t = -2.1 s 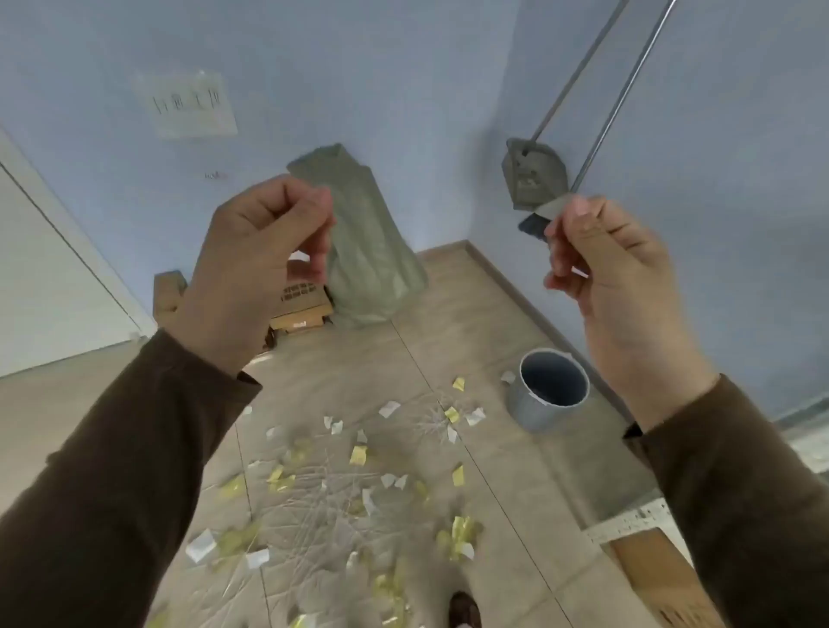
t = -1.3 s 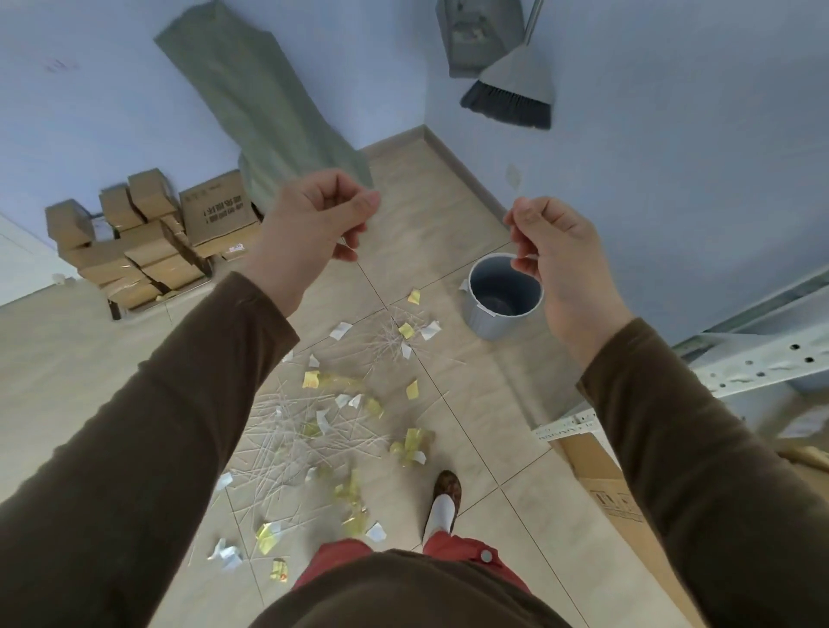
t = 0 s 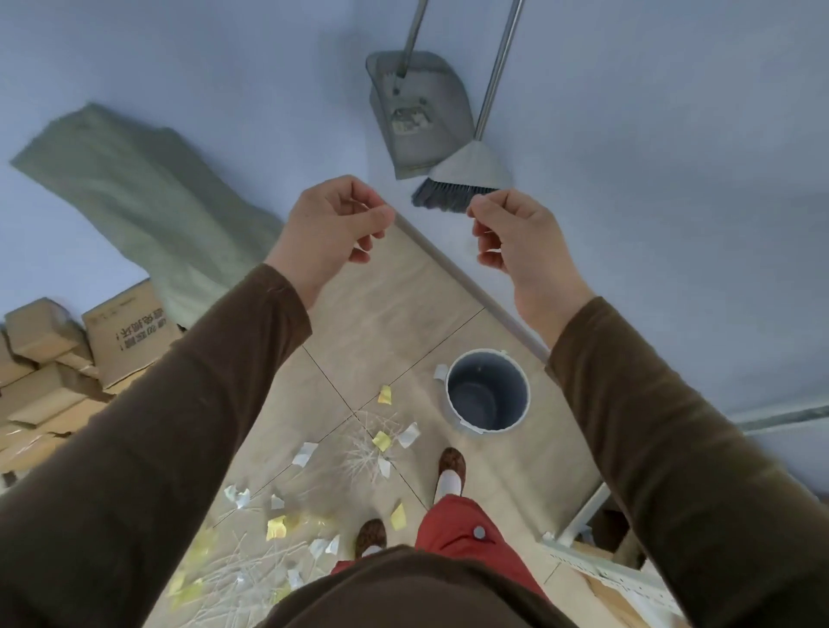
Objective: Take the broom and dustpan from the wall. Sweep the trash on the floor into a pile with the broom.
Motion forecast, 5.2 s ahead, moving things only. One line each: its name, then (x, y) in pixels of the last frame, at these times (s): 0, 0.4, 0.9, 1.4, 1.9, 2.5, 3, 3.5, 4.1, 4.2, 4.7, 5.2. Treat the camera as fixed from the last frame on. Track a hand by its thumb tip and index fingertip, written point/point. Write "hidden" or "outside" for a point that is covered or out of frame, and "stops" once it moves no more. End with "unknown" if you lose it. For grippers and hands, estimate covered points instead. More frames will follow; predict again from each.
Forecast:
gray broom with metal handle: (484, 119) (484, 119) (484, 119) (484, 119) outside outside (538, 45) (492, 181) (413, 270) (394, 303) (371, 378) (349, 477)
long-handled gray dustpan: (417, 104) (417, 104) (417, 104) (417, 104) (417, 76) (416, 58) (410, 145) (375, 271) (351, 370) (341, 385) (271, 473) outside
left hand: (393, 213)/(382, 215) (467, 63)/(458, 64) outside outside outside outside outside (377, 43)/(364, 43) (282, 204)/(295, 244) (266, 264)/(274, 286) (193, 517)/(185, 515) outside
right hand: (477, 205)/(471, 216) (550, 44)/(544, 52) outside outside outside outside outside (516, 25)/(522, 19) (419, 208)/(413, 206) (405, 275)/(406, 263) (368, 491)/(365, 498) outside

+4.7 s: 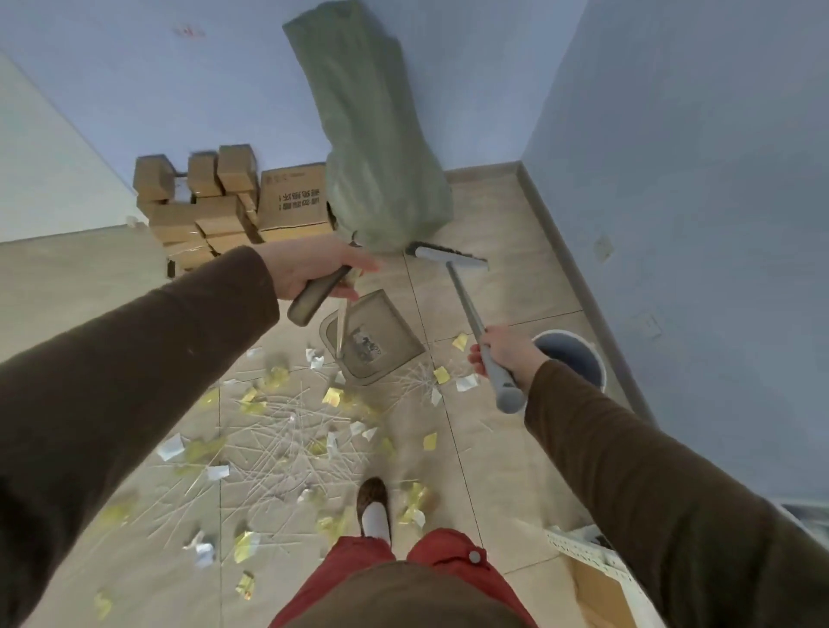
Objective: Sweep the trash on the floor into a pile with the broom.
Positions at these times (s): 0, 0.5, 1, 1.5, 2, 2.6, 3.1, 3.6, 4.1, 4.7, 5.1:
gray broom with metal handle: (468, 308) (419, 395) (339, 461) (212, 581) outside outside outside outside outside outside outside
long-handled gray dustpan: (365, 337) (307, 430) (240, 525) outside outside outside outside stops
pile of paper scraps and thin sticks: (291, 447) (291, 447) (291, 447) (291, 447) (291, 447) (291, 447) (291, 447) (291, 447) outside outside outside
left hand: (382, 269)/(370, 272) (249, 456)/(243, 439) outside outside outside outside outside outside outside outside outside
right hand: (479, 341)/(473, 346) (443, 476)/(444, 484) (351, 581)/(345, 591) outside outside outside outside outside outside outside outside

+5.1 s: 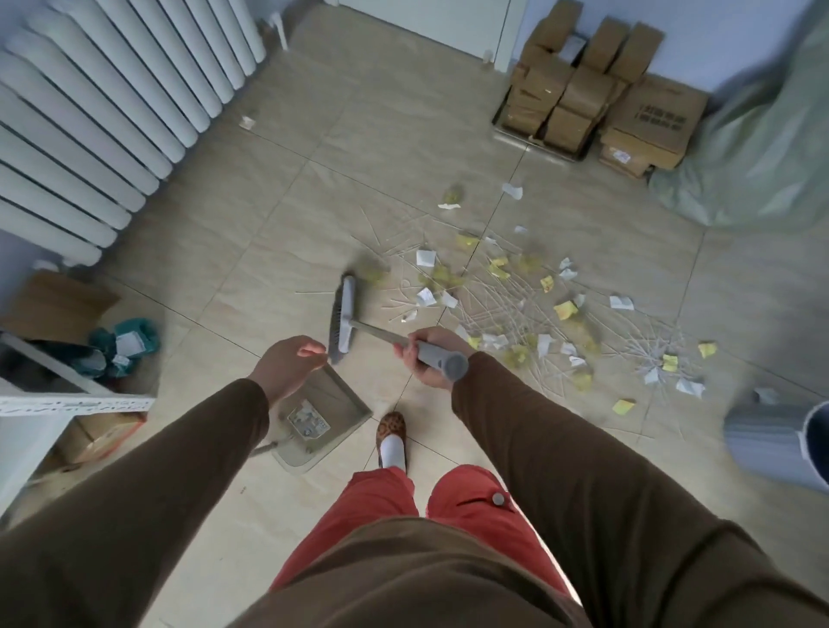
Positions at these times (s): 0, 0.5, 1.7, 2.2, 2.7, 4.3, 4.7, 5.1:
gray broom with metal handle: (386, 337) (433, 295) (454, 151) (508, 123) (574, 190) outside outside outside
pile of paper scraps and thin sticks: (518, 311) (539, 292) (562, 259) (572, 275) (562, 273) (580, 330) stops
left hand: (326, 357)/(326, 354) (353, 305)/(355, 305) (387, 187)/(390, 190) (423, 170)/(426, 171) (476, 164)/(476, 166) (675, 324)/(668, 320) (698, 354)/(702, 354) (719, 372)/(719, 371)
right hand: (408, 343)/(400, 343) (465, 314)/(461, 314) (470, 173)/(468, 176) (514, 144)/(509, 144) (578, 210)/(571, 211) outside outside (810, 416)/(801, 412)

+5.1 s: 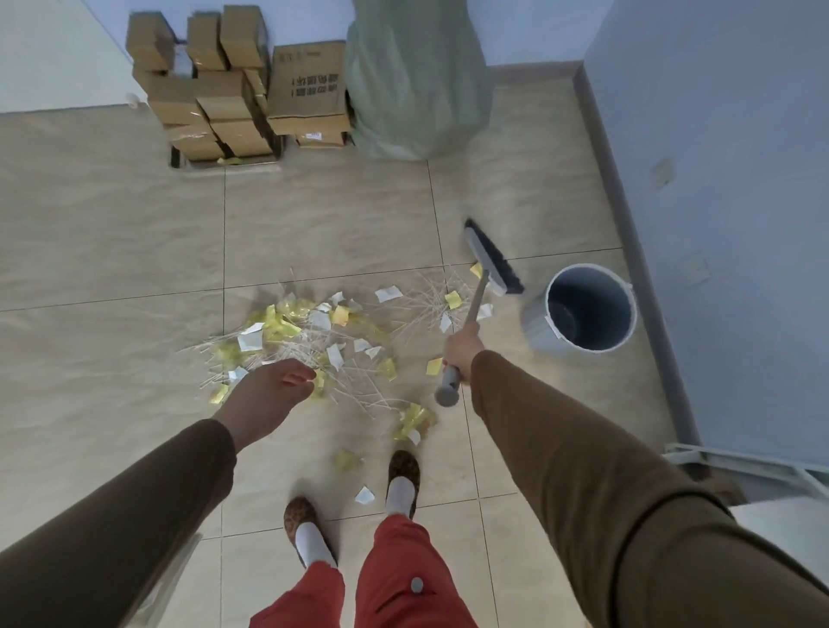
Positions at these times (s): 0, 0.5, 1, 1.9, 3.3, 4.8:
gray broom with metal handle: (475, 304) (421, 399) (434, 421) outside outside (328, 546)
pile of paper scraps and thin sticks: (330, 339) (311, 376) (272, 406) (192, 479) (261, 506) (183, 464)
left hand: (309, 384)/(315, 379) (313, 404)/(317, 400) (255, 477)/(261, 466) (224, 571)/(232, 557) (270, 596)/(274, 580) (160, 601)/(169, 588)
right hand: (453, 350)/(461, 340) (440, 471)/(435, 445) (419, 468)/(434, 443) outside outside (376, 586)/(363, 541)

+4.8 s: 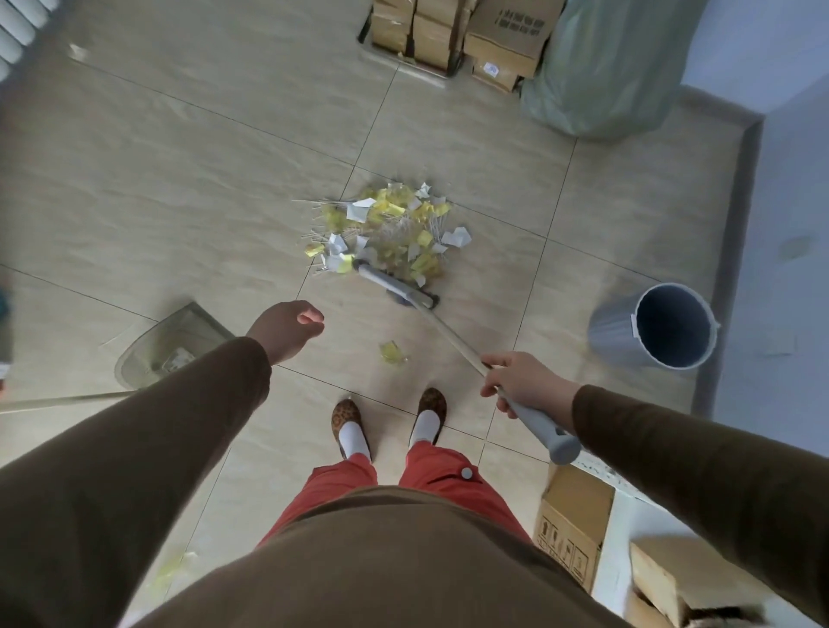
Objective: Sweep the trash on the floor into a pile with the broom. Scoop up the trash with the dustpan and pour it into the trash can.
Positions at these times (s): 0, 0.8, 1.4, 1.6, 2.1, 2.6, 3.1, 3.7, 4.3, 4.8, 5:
gray broom with metal handle: (460, 347) (420, 315) (369, 289) (320, 290) (356, 262) (289, 240) (52, 290) outside (113, 304) (198, 157) (228, 156)
long-handled gray dustpan: (168, 347) (168, 347) (168, 347) (168, 347) (168, 347) (168, 347) (168, 347) (130, 380) (169, 338) (222, 284) (224, 279)
pile of paper scraps and thin sticks: (389, 233) (360, 224) (344, 195) (340, 197) (332, 203) (402, 224) stops
left hand: (318, 326)/(322, 324) (307, 280)/(311, 276) (300, 259)/(305, 259) (274, 262)/(283, 261) (206, 284)/(215, 282) (202, 276)/(212, 273) outside outside outside (24, 205)/(18, 213) (40, 177)/(36, 184)
right hand: (494, 384)/(481, 359) (453, 346)/(447, 319) (405, 317)/(401, 295) (351, 297)/(347, 296) (387, 271)/(382, 273) (316, 263)/(310, 255) (57, 309)/(77, 307) outside (123, 351)/(141, 337) (224, 172)/(204, 176) (254, 168)/(235, 163)

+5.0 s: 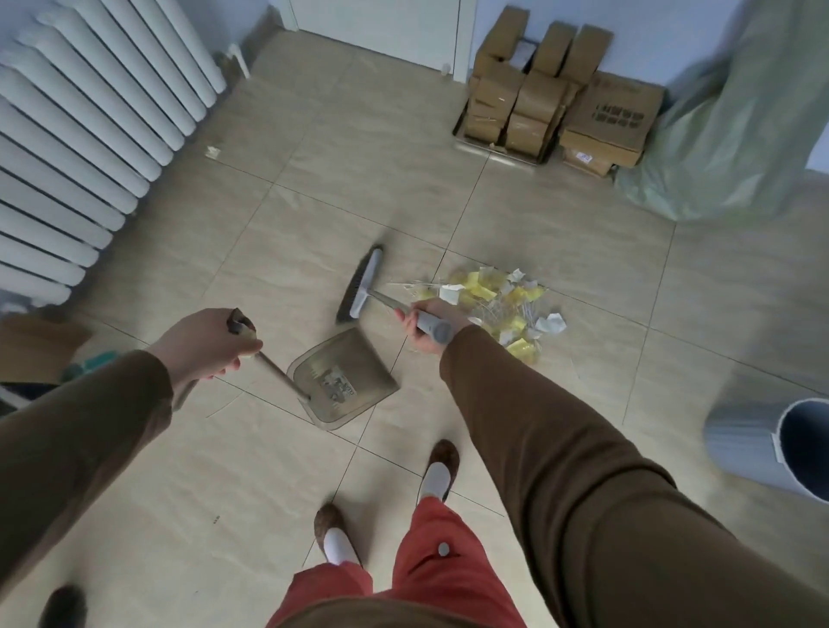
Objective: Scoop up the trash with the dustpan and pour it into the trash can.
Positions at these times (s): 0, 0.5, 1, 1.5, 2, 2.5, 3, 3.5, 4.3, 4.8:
gray broom with metal handle: (391, 303) (502, 342) (593, 292) (564, 313) (641, 361) (575, 370) (534, 411) (623, 399) (624, 390) (536, 396)
long-handled gray dustpan: (338, 378) (354, 364) (412, 342) (479, 298) (481, 311) (502, 330) (495, 345) (486, 356) (496, 351) (493, 357)
pile of paper scraps and thin sticks: (499, 308) (490, 319) (508, 311) (539, 298) (535, 314) (534, 323) (529, 345) (525, 342) (526, 340) (504, 347)
left hand: (248, 345)/(243, 352) (306, 295)/(294, 304) (364, 274)/(352, 280) (438, 225)/(429, 229) (448, 240)/(433, 244) (487, 270)/(473, 270) (491, 287)/(476, 285) (462, 289)/(457, 289) (476, 292)/(467, 296) (467, 311)/(457, 308)
right hand: (411, 310)/(400, 313) (528, 352)/(518, 359) (600, 333)/(598, 316) (582, 365)/(575, 345) (724, 446)/(688, 406) (564, 411)/(572, 392) (550, 480)/(546, 447) (637, 468)/(635, 435) (651, 462)/(641, 425) (545, 453)/(541, 421)

